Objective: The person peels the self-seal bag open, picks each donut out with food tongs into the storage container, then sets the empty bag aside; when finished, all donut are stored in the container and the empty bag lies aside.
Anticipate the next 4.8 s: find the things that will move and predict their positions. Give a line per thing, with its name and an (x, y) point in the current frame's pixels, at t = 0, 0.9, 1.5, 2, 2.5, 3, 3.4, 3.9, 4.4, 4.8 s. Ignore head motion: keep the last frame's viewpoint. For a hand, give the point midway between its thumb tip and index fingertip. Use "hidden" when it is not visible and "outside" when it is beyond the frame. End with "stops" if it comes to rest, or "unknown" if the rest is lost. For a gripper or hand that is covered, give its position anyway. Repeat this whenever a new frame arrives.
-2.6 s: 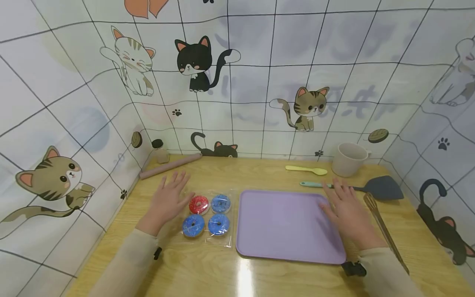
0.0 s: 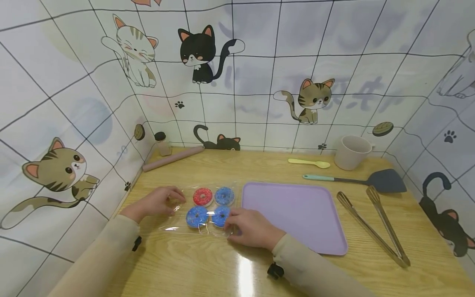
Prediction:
right hand: (230, 236) (235, 230) (239, 228) (245, 229) (241, 215) (233, 213) (233, 217) (236, 216) (243, 215) (247, 215)

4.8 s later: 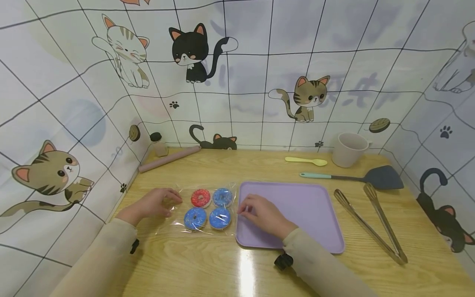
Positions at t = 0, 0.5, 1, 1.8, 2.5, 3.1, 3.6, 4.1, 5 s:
right hand: (243, 215) (244, 214) (237, 203) (233, 202) (237, 201) (243, 203) (246, 205) (245, 203) (243, 197)

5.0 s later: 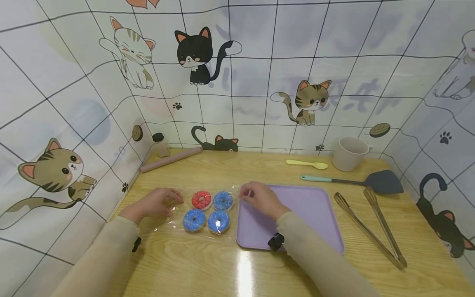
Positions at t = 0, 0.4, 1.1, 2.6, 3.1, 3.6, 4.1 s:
left hand: (181, 209) (180, 208) (180, 209) (203, 202) (201, 201) (196, 196) (195, 196)
right hand: (244, 199) (249, 200) (254, 198) (242, 214) (242, 214) (242, 215) (260, 213)

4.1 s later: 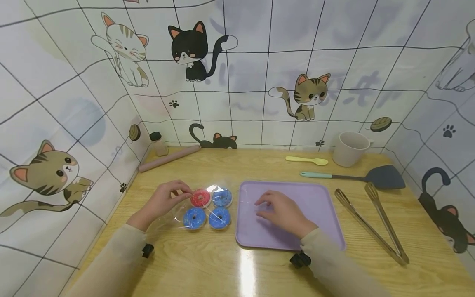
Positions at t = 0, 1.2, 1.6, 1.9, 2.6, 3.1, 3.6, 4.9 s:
metal food tongs: (376, 224) (376, 224) (376, 222) (376, 223) (378, 219) (348, 211) (305, 204) (265, 201)
right hand: (259, 211) (358, 212) (373, 216) (378, 217) (378, 216) (347, 210) (308, 206) (265, 202)

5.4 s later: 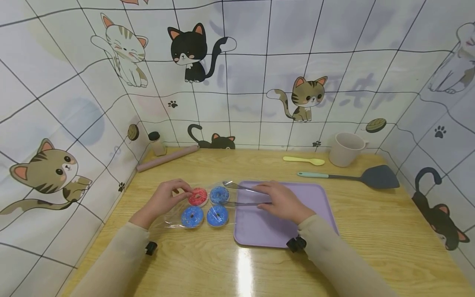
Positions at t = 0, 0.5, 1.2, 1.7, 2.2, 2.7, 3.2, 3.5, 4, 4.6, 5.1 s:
metal food tongs: (259, 198) (258, 199) (274, 200) (301, 207) (326, 206) (341, 211) (341, 211) (337, 209) (303, 201) (273, 199) (262, 205)
blue donut with dark sprinkles: (219, 196) (219, 196) (236, 194) (261, 195) (285, 189) (299, 193) stops
right hand: (258, 198) (257, 199) (276, 202) (302, 207) (328, 208) (342, 212) (342, 213) (336, 210) (305, 204) (275, 201) (265, 206)

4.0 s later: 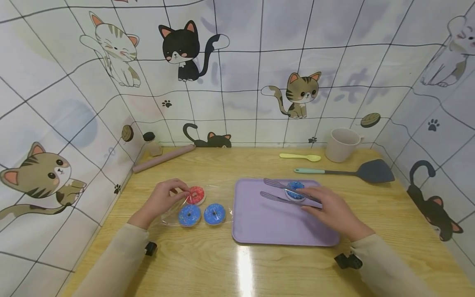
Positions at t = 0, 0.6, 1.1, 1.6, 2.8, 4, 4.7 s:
metal food tongs: (300, 198) (270, 196) (258, 202) (256, 208) (261, 206) (300, 200) (303, 201)
blue donut with light sprinkles: (215, 214) (215, 214) (215, 214) (215, 214) (220, 210) (259, 191) (261, 192)
right hand: (302, 200) (272, 198) (262, 204) (259, 209) (263, 208) (302, 201) (303, 202)

